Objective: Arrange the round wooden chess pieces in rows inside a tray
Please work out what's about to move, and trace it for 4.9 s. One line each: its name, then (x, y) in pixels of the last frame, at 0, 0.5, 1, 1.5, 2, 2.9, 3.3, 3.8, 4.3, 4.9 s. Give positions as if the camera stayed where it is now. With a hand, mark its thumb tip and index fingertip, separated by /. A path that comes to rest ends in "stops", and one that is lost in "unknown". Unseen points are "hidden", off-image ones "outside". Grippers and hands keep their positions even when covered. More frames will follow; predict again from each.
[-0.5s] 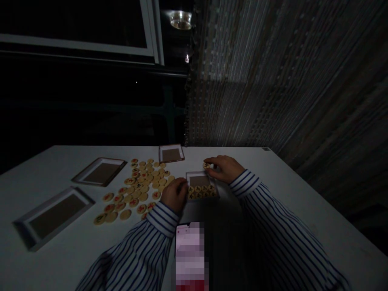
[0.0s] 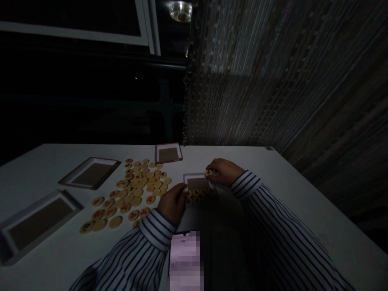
round wooden chess piece with dark character: (209, 172) (209, 179) (209, 181) (209, 182) stops
left hand: (185, 192)/(188, 185) (185, 193)/(187, 184) (185, 193)/(188, 185) (184, 193)/(188, 185) (184, 193)/(188, 185) (184, 193)/(188, 184) (184, 193)/(188, 185) (185, 193)/(187, 185) (182, 188)/(185, 185) (164, 170)/(164, 168)
right hand: (209, 176)/(206, 171) (210, 182)/(207, 178) (210, 183)/(207, 180) (209, 183)/(208, 180) (212, 183)/(208, 181) (212, 184)/(208, 182) (212, 182)/(209, 179) (215, 174)/(211, 173) (214, 172)/(210, 169) (214, 161)/(210, 158)

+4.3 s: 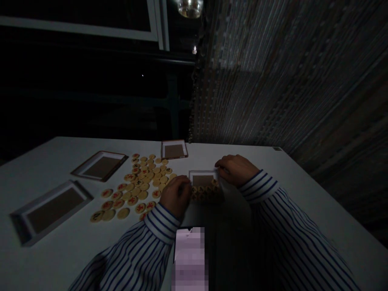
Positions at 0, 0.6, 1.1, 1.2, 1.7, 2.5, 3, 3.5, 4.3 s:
round wooden chess piece with dark character: (169, 171) (169, 171) (169, 171) (169, 171) (169, 171) (168, 170) (168, 165) (165, 163) (174, 171)
left hand: (188, 184)/(190, 182) (170, 166)/(171, 164) (152, 170)/(152, 166) (151, 170)/(152, 166) (153, 172)/(157, 167) (154, 172)/(157, 167) (154, 172)/(156, 166) (151, 170)/(155, 164) (168, 172)/(171, 170)
right hand: (220, 170)/(216, 167) (221, 159)/(217, 155) (198, 160)/(195, 158) (191, 162)/(189, 160) (172, 169)/(172, 165) (167, 173)/(170, 169) (166, 169)/(169, 167) (164, 168)/(164, 161) (172, 177)/(173, 169)

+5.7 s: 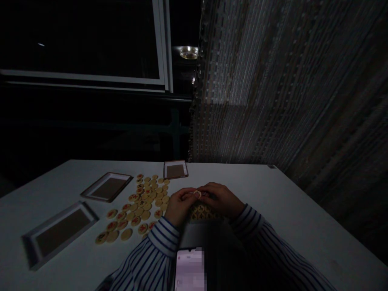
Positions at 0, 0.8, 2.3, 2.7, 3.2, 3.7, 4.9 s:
round wooden chess piece with dark character: (198, 194) (198, 193) (206, 191) (207, 197) (207, 200) stops
left hand: (200, 194)/(198, 192) (196, 193)/(198, 190) (192, 200)/(192, 197) stops
right hand: (200, 198)/(195, 192) (199, 199)/(196, 191) (207, 194)/(205, 189) (208, 200)/(207, 196) (208, 203)/(207, 198) stops

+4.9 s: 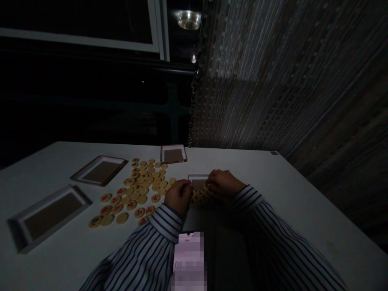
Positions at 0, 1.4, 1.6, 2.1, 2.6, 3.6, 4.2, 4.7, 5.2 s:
left hand: (190, 185)/(191, 183) (190, 185)/(192, 182) (190, 186)/(192, 182) (183, 181)/(184, 176) (143, 182)/(143, 176) (64, 198)/(71, 193) (79, 221)/(84, 214) (86, 227)/(89, 217) (97, 227)/(97, 213)
right hand: (209, 187)/(206, 184) (219, 173)/(214, 172) (219, 172)/(214, 170) (220, 171)/(214, 168) (218, 170)/(211, 164) (187, 180)/(182, 175) (143, 185)/(141, 181) (109, 205)/(107, 202) (110, 220)/(106, 217)

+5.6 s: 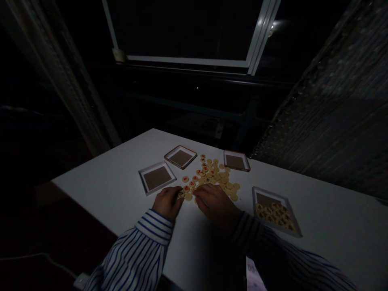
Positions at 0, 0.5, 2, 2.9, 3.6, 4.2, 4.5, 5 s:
round wooden chess piece with dark character: (181, 194) (181, 194) (209, 194) (238, 192) (259, 188) (264, 186) (263, 191) (266, 193)
left hand: (182, 198)/(182, 188) (181, 196)/(181, 188) (210, 198)/(208, 186) (238, 196)/(238, 185) (258, 193)/(261, 181) (264, 190)/(265, 180) (262, 194)/(264, 184) (264, 197)/(265, 186)
right hand: (198, 200)/(194, 195) (198, 199)/(194, 195) (245, 189)/(235, 182) (277, 188)/(268, 180) (282, 187)/(272, 179) (290, 184)/(280, 176) (287, 183)/(278, 177) (275, 192)/(269, 192)

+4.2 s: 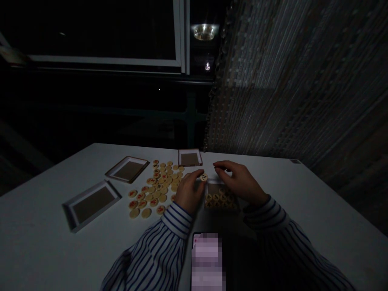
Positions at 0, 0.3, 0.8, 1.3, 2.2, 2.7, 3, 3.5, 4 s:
round wooden chess piece with dark character: (204, 177) (205, 182) (208, 183) (209, 184) (210, 186) (210, 186) (210, 187) (208, 184) (208, 184)
left hand: (204, 181)/(204, 171) (205, 185)/(206, 175) (207, 187)/(207, 176) (209, 189)/(207, 178) (211, 187)/(208, 184) (210, 186)/(208, 185) (210, 186)/(208, 185) (206, 185)/(206, 184) (205, 184)/(205, 183)
right hand: (219, 170)/(213, 164) (218, 169)/(212, 166) (214, 180)/(211, 181) (212, 183)/(209, 182) (213, 183)/(207, 183) (214, 184)/(209, 184) (214, 184)/(210, 184) (213, 183)/(208, 182) (209, 189)/(205, 182)

